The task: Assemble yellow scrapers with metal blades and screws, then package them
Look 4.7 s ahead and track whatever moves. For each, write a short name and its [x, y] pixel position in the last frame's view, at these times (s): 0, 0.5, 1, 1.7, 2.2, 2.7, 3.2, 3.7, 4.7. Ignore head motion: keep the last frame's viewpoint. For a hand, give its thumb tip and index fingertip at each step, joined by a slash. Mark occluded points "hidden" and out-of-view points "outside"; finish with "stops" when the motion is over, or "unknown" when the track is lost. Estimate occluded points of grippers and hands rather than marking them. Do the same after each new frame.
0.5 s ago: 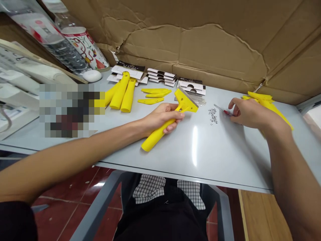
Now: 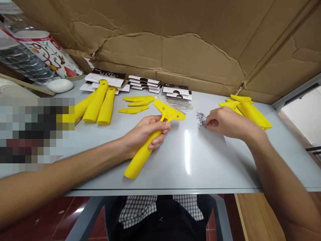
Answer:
yellow scraper with metal blade: [153, 139] [156, 141] [158, 144] [158, 145] [158, 144] [155, 140] [152, 135] [152, 137] [154, 138]
clear-handled screwdriver with red collar: hidden hidden hidden hidden hidden hidden [216, 125] [213, 123] [207, 116]
small metal screw: hidden hidden [183, 123] [184, 125] [184, 124] [178, 117] [175, 110] [176, 114] [177, 115]
left hand: [176, 129]/[164, 131] [177, 132]/[165, 135] [180, 138]/[170, 136] [180, 136]/[176, 133] [181, 138]/[176, 133] [175, 128]/[165, 133] [171, 121]/[162, 125] [171, 123]/[163, 126] [174, 125]/[164, 129]

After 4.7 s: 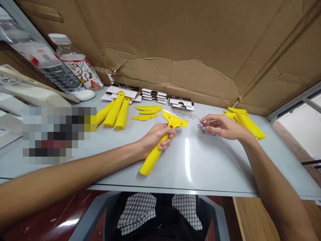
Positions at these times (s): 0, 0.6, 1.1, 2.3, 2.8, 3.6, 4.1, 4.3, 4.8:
clear-handled screwdriver with red collar: [207, 126] [207, 125] [204, 123] [200, 128] [200, 128] [199, 129] [201, 131] stops
right hand: [206, 129]/[200, 125] [201, 125]/[201, 127] [200, 124]/[198, 125] [200, 131]/[196, 138] [200, 129]/[198, 135] [198, 131]/[198, 135] [201, 129]/[203, 134] stops

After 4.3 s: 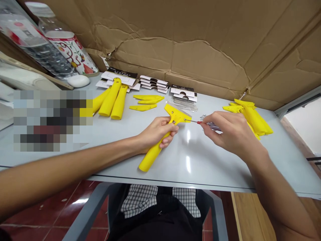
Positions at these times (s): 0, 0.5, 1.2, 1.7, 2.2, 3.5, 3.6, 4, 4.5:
left hand: [180, 130]/[172, 133] [180, 129]/[173, 132] [180, 131]/[174, 132] [179, 131]/[175, 131] [180, 124]/[177, 130] [175, 134]/[176, 128] stops
right hand: [204, 123]/[206, 128] [205, 124]/[206, 127] [207, 123]/[212, 125] [204, 122]/[211, 124] [205, 124]/[206, 126] [204, 125]/[206, 123] [204, 125]/[206, 123] [204, 123]/[207, 123] [205, 124]/[208, 123]

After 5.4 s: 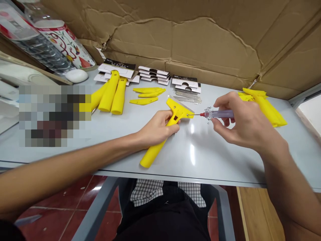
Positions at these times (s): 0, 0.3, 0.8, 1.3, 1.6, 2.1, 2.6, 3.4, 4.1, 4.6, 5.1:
right hand: [215, 121]/[212, 113] [208, 117]/[215, 115] [215, 112]/[209, 111] [212, 114]/[213, 115] [211, 118]/[211, 115] [210, 115]/[213, 113] [211, 119]/[212, 113] [210, 115]/[216, 114] [212, 115]/[213, 118] [214, 111]/[212, 109] [212, 119]/[209, 118]

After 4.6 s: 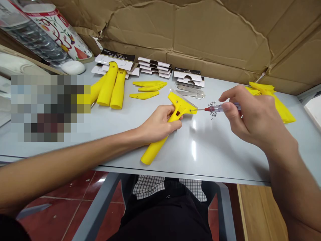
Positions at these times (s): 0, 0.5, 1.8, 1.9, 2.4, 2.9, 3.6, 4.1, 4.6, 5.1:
yellow scraper with metal blade: [166, 129] [166, 128] [168, 126] [168, 126] [166, 123] stops
clear-handled screwdriver with red collar: [215, 108] [215, 110] [221, 113] [221, 112] [213, 106] [211, 106] [211, 107] [212, 107] [211, 109] [211, 110]
small metal screw: [191, 110] [189, 109] [190, 108] [190, 108] [187, 104] [187, 103] [187, 104] stops
left hand: [181, 125]/[180, 123] [181, 124]/[179, 121] [182, 124]/[179, 121] [181, 123]/[180, 120] [178, 119]/[177, 116] stops
right hand: [220, 106]/[217, 105] [217, 114]/[214, 114] [218, 114]/[223, 111] [217, 114]/[223, 110] [214, 106]/[217, 106] [212, 109]/[214, 106] [211, 111]/[215, 105] [211, 111]/[216, 106] [211, 110]/[214, 111] [210, 111]/[213, 113]

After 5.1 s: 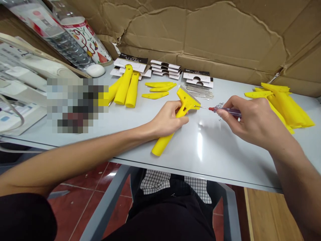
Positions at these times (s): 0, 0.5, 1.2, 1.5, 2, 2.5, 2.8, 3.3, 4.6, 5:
yellow scraper with metal blade: [174, 123] [173, 119] [173, 117] [173, 117] [172, 116] [180, 119] [179, 119] [179, 120] [177, 119] [177, 118]
clear-handled screwdriver with red collar: [220, 110] [226, 109] [238, 107] [238, 108] [238, 107] [237, 107] [237, 107] [234, 107] stops
small metal screw: [195, 106] [194, 102] [195, 99] [194, 99] [194, 98] hidden hidden hidden hidden hidden
left hand: [185, 120]/[185, 117] [186, 117]/[186, 114] [188, 114]/[188, 109] [188, 114]/[185, 108] [184, 99]/[186, 109] [192, 105]/[186, 91] [194, 109]/[186, 89] [195, 117]/[187, 87] [192, 115]/[181, 83] [192, 115]/[182, 84]
right hand: [219, 111]/[222, 114] [226, 112]/[221, 109] [237, 109]/[240, 109] [234, 109]/[240, 109] [233, 108]/[237, 104] [233, 107]/[237, 103] [232, 108]/[236, 104] [229, 110]/[222, 111] [226, 119]/[220, 123] [221, 119]/[219, 123]

